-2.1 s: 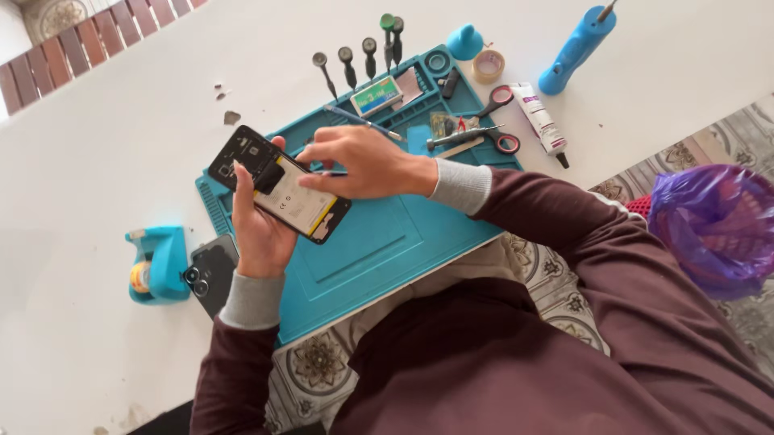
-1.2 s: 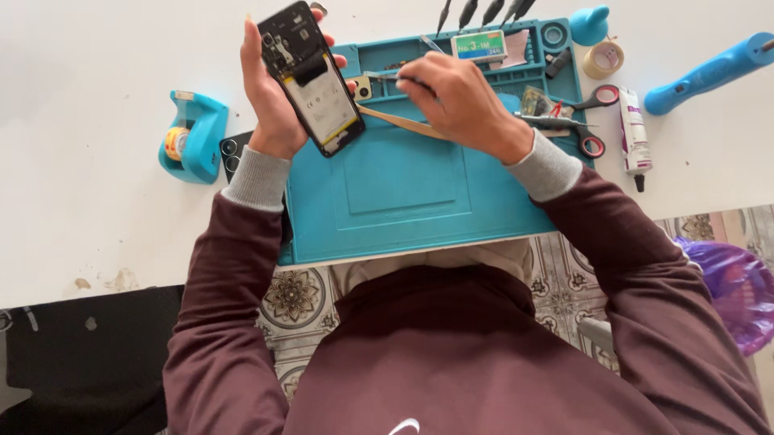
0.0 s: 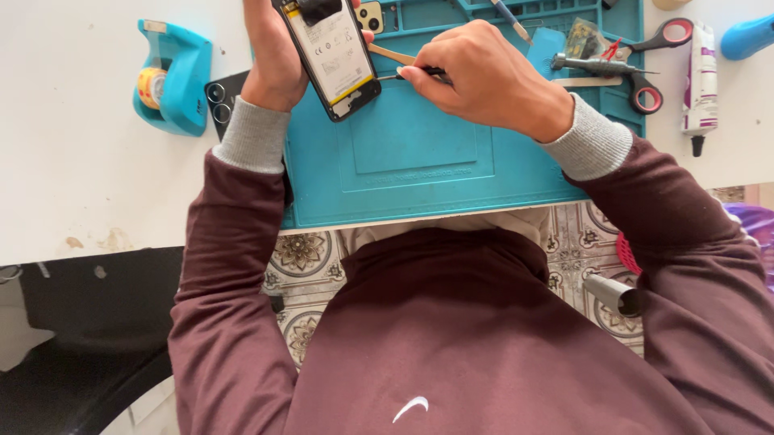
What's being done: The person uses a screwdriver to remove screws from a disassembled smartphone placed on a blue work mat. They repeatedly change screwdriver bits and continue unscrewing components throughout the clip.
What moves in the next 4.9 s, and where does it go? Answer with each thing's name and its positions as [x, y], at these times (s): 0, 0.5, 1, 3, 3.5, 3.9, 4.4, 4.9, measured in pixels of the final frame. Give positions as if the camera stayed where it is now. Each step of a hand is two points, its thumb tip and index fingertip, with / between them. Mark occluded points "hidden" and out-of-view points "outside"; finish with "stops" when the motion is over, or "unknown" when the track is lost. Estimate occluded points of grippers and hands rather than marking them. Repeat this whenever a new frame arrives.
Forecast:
opened smartphone with exposed battery: [331, 48] [341, 36] [352, 22] outside outside outside outside outside
thin black screwdriver with blue cap: [428, 73] [423, 73] [426, 64] [480, 7] stops
right hand: [407, 76]/[422, 73] [423, 69]/[422, 59] [438, 55]/[441, 44] unknown

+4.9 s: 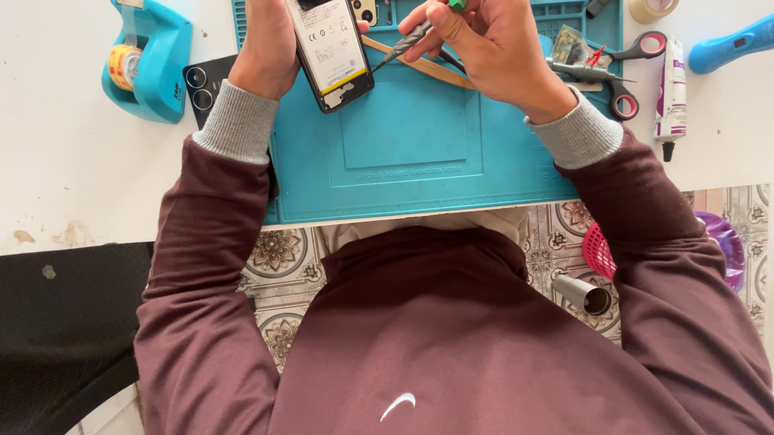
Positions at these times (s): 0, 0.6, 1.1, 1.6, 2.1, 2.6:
screwdriver with green cap: [417, 35] [411, 38] [412, 67] [420, 74] stops
left hand: outside outside outside outside/[334, 4] stops
right hand: [438, 15]/[435, 25] [431, 21]/[432, 29] [399, 66]/[424, 58] [406, 87]/[421, 74] [401, 86]/[415, 76] [407, 88]/[429, 75]

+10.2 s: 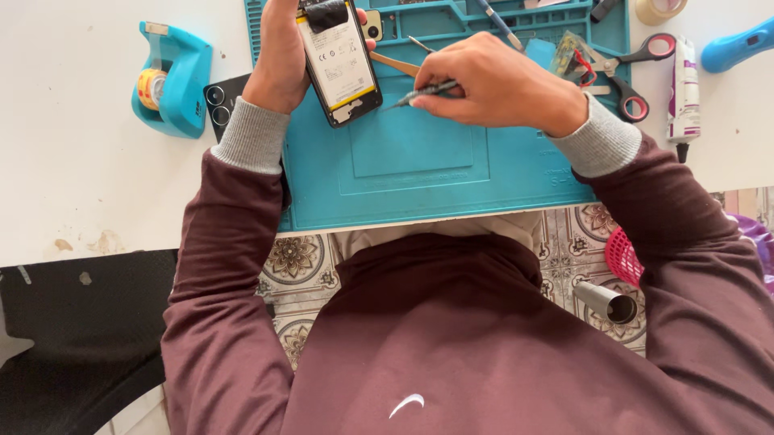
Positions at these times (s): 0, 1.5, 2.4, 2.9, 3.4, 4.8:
dark gray precision screwdriver: [433, 89] [424, 100] [420, 103] [427, 96] [427, 97] [455, 61]
right hand: [420, 103]/[422, 85] [423, 103]/[422, 87] [413, 128]/[409, 88] [413, 120]/[403, 69] [415, 112]/[403, 66] [440, 70]/[449, 55]

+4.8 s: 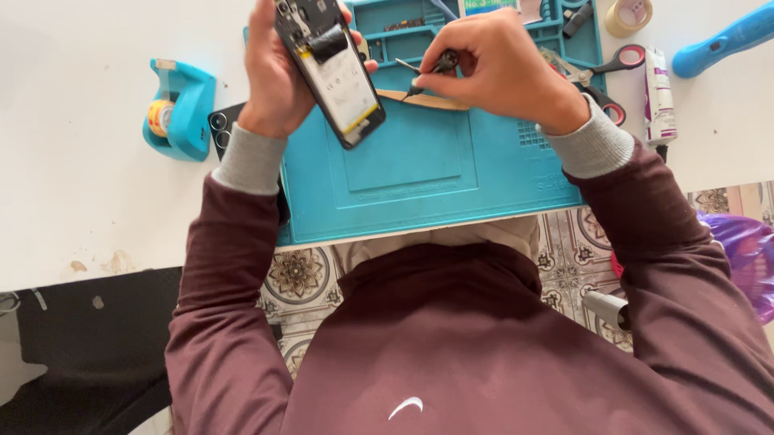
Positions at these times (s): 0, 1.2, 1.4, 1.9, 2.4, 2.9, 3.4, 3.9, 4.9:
opened smartphone with exposed battery: [331, 73] [366, 165] [367, 165] [368, 160] [376, 133] [369, 132] [363, 128] [362, 131] [373, 142]
dark gray precision screwdriver: [431, 75] [436, 74] [435, 72] [436, 70] [438, 64] [433, 53] hidden hidden [430, 113]
left hand: [260, 1]/[335, 11] [341, 177]/[310, 124] [370, 197]/[299, 123] [363, 203]/[318, 129] [375, 172]/[348, 101] [377, 172]/[359, 102] [388, 180]/[395, 86] [381, 166]/[391, 84] [387, 179]/[349, 116]
right hand: [418, 84]/[426, 70] [421, 79]/[426, 67] [420, 76]/[424, 68] [425, 71]/[427, 63] [428, 62]/[431, 57] [426, 32]/[426, 28] [597, 280]/[585, 274] unknown

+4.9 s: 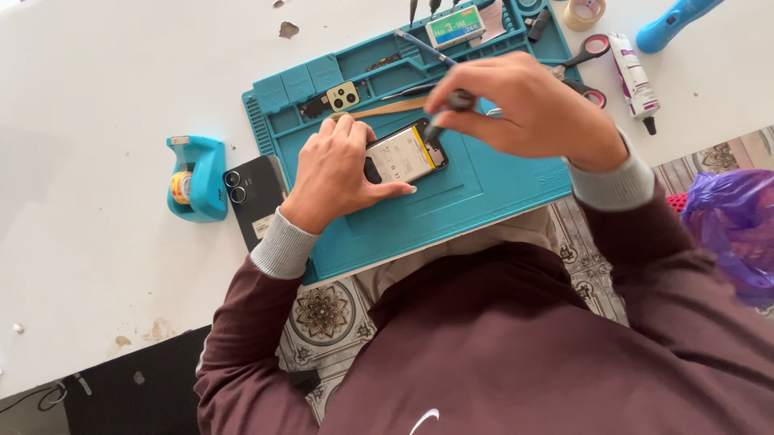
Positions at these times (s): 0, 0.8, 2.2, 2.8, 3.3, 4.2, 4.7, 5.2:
opened smartphone with exposed battery: [391, 161] [395, 185] stops
dark gray precision screwdriver: [445, 117] [457, 129] [437, 123] [434, 124] [453, 116] [455, 122] [446, 129] [448, 128]
left hand: [411, 193]/[363, 142] [441, 187]/[426, 128] [430, 146]/[413, 132] [420, 160]/[404, 130] [413, 140]/[413, 130] [418, 122]/[421, 108] [433, 188]/[438, 121] [435, 177]/[420, 132]
right hand: [442, 124]/[441, 106] [451, 121]/[463, 118] [435, 113]/[442, 112] [424, 122]/[429, 95] [465, 94]/[470, 82] [449, 105]/[457, 91] [440, 117]/[444, 100] [426, 131]/[451, 111]

